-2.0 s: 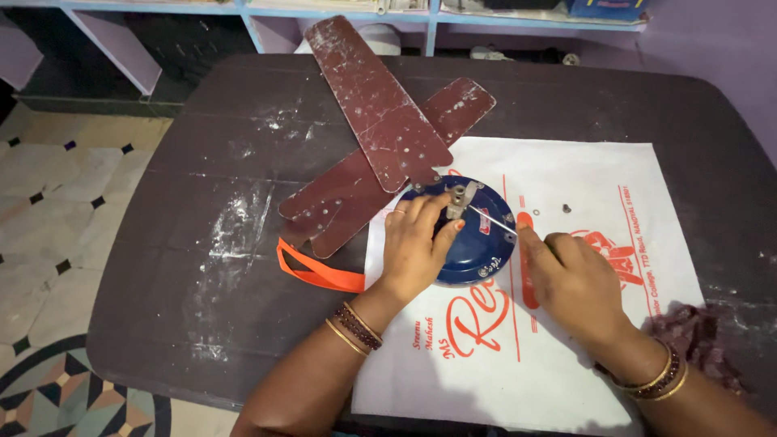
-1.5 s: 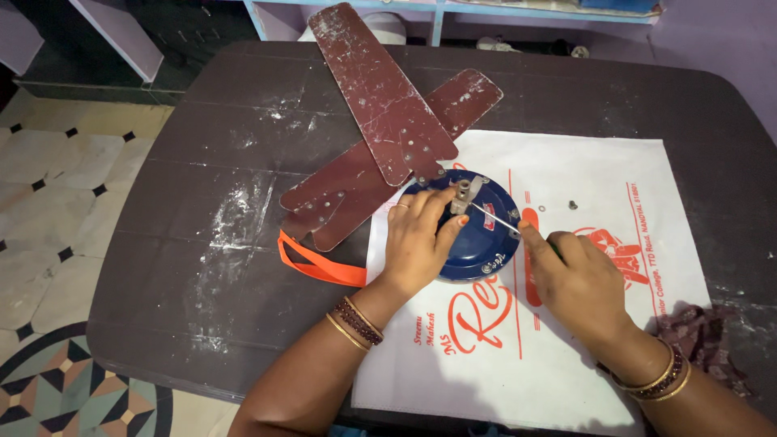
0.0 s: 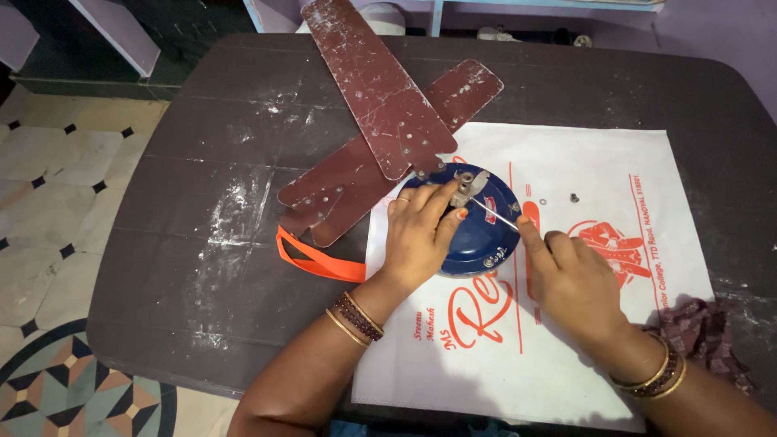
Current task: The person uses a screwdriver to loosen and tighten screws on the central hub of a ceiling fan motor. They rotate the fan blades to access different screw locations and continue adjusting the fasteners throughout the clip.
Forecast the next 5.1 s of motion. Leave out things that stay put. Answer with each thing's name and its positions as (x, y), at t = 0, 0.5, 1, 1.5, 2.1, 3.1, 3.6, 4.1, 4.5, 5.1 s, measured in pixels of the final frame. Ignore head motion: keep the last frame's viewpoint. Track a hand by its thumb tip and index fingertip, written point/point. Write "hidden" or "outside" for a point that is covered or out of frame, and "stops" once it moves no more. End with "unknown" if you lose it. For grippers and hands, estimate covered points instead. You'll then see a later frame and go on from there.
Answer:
right hand: (541, 268)/(523, 219) (528, 259)/(521, 225) (527, 254)/(520, 227) (531, 249)/(525, 227) (524, 249)/(518, 235) (534, 268)/(517, 229) (529, 259)/(523, 234) (518, 253)/(513, 232) (518, 253)/(512, 230) (520, 259)/(511, 230)

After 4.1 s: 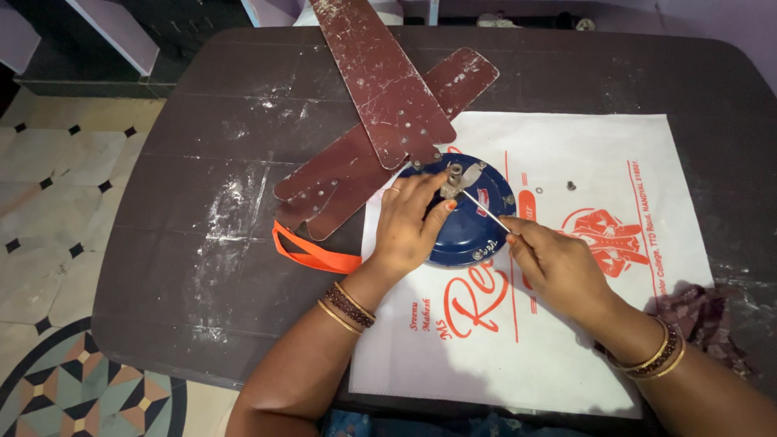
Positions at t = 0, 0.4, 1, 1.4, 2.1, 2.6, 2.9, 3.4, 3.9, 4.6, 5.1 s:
green-handled screwdriver: (507, 229) (506, 230) (504, 225) (503, 224) (502, 225) (501, 232) (511, 247) (518, 242) (508, 235) stops
right hand: (510, 240)/(506, 219) (511, 241)/(505, 218) (513, 246)/(503, 217) (511, 245)/(503, 216) (508, 243)/(501, 219) (499, 237)/(487, 229) (515, 242)/(486, 239) (535, 246)/(510, 223) (531, 270)/(516, 232) (524, 265)/(516, 229) (522, 267)/(514, 230)

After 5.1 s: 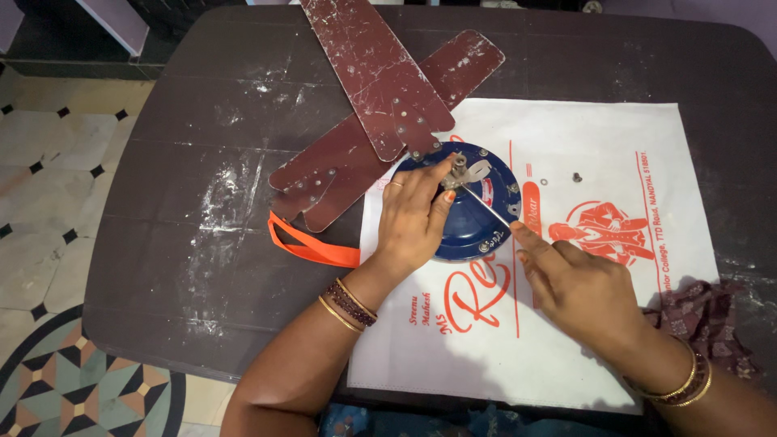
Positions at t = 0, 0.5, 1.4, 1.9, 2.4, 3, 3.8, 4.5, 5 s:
green-handled screwdriver: (510, 227) (506, 226) (503, 227) (516, 229) (506, 224) (510, 233) (523, 229) (537, 217) (519, 223)
left hand: (450, 192)/(450, 159) (451, 189)/(451, 160) (453, 192)/(450, 162) (452, 191)/(448, 163) (453, 191)/(447, 162) (452, 192)/(448, 162) (452, 192)/(445, 160) (416, 169)/(415, 158) (438, 202)/(445, 162)
right hand: (524, 262)/(518, 224) (516, 258)/(511, 222) (512, 261)/(506, 221) (520, 250)/(511, 217) (515, 254)/(509, 219) (515, 254)/(508, 221) (533, 230)/(509, 227) (550, 224)/(529, 201) (526, 225)/(503, 211)

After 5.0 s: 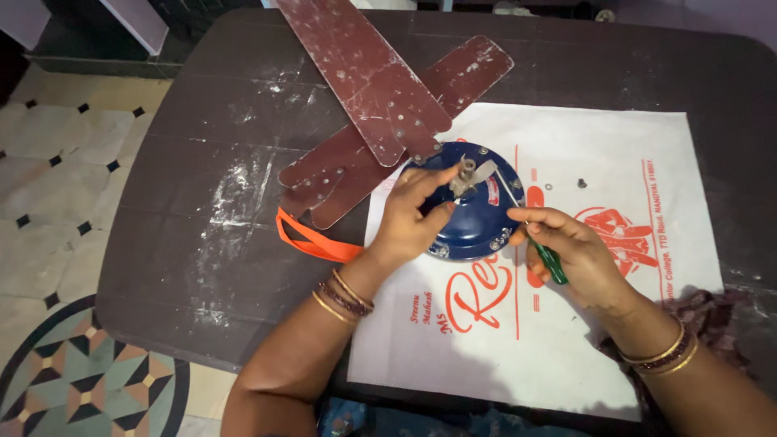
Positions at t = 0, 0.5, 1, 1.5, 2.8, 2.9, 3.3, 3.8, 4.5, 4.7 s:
green-handled screwdriver: (529, 228) (543, 197) (551, 200) (518, 231) (503, 241) stops
left hand: (449, 204)/(457, 166) (465, 205)/(461, 187) (464, 207)/(460, 198) (467, 213)/(464, 203) (463, 198)/(456, 201) stops
right hand: (536, 231)/(514, 216) (536, 220)/(531, 191) (551, 214)/(548, 181) (516, 247)/(512, 213) (503, 253)/(500, 223) stops

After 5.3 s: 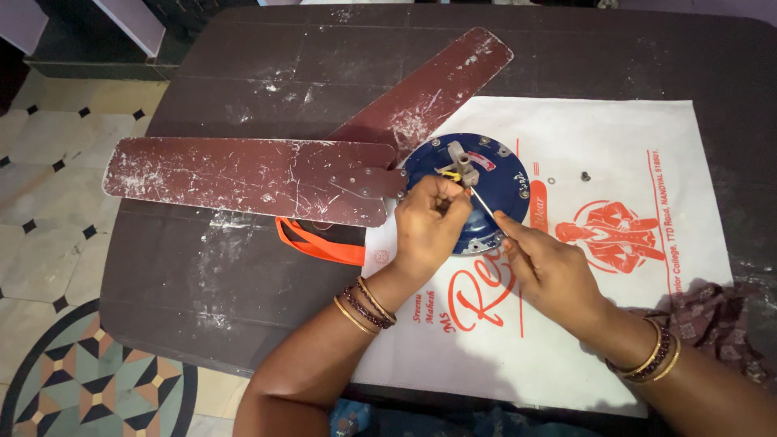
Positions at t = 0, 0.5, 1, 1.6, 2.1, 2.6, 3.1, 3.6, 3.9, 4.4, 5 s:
green-handled screwdriver: (505, 229) (504, 227) (504, 229) (518, 238) (516, 241) (514, 249) (518, 240) (516, 242) (512, 240) (518, 242) (513, 246)
left hand: (465, 192)/(458, 196) (464, 193)/(458, 194) (465, 200)/(455, 153) (470, 194)/(453, 156) (478, 245)/(494, 218) (482, 233)/(495, 203) (481, 226)/(497, 198) (492, 247)/(506, 212) (489, 244)/(504, 211) (484, 236)/(505, 202) (476, 232)/(501, 200)
right hand: (506, 246)/(501, 216) (505, 243)/(499, 213) (510, 242)/(497, 210) (515, 226)/(488, 213) (513, 224)/(494, 189) (506, 243)/(500, 210) (522, 270)/(532, 236) (527, 254)/(523, 245) (511, 287)/(523, 246) (523, 267)/(523, 240) (518, 280)/(521, 237)

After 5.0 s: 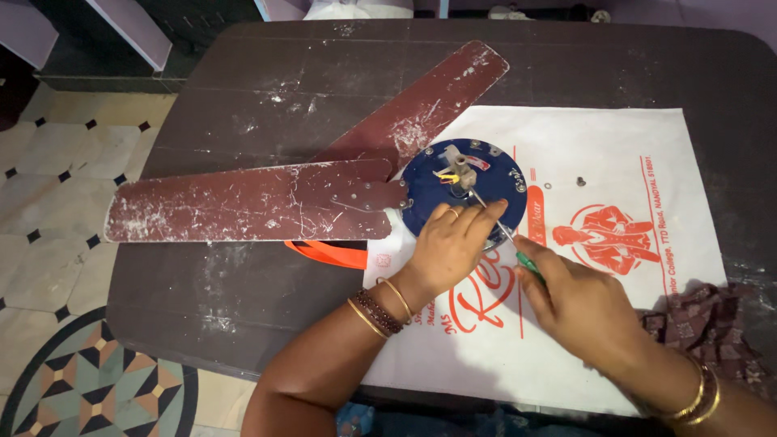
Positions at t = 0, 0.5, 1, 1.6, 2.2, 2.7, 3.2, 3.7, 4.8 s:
left hand: (479, 233)/(502, 201) (478, 232)/(498, 197) (492, 224)/(500, 196) (491, 221)/(491, 194) (486, 211)/(487, 187) (485, 211)/(484, 187) (485, 201)/(482, 185) (476, 207)/(483, 181) (473, 210)/(485, 184)
right hand: (519, 279)/(522, 238) (518, 272)/(515, 235) (535, 251)/(520, 237) (526, 266)/(525, 234) (528, 259)/(512, 233) (536, 257)/(508, 233) (529, 282)/(533, 240) (524, 287)/(534, 238) (536, 274)/(544, 235)

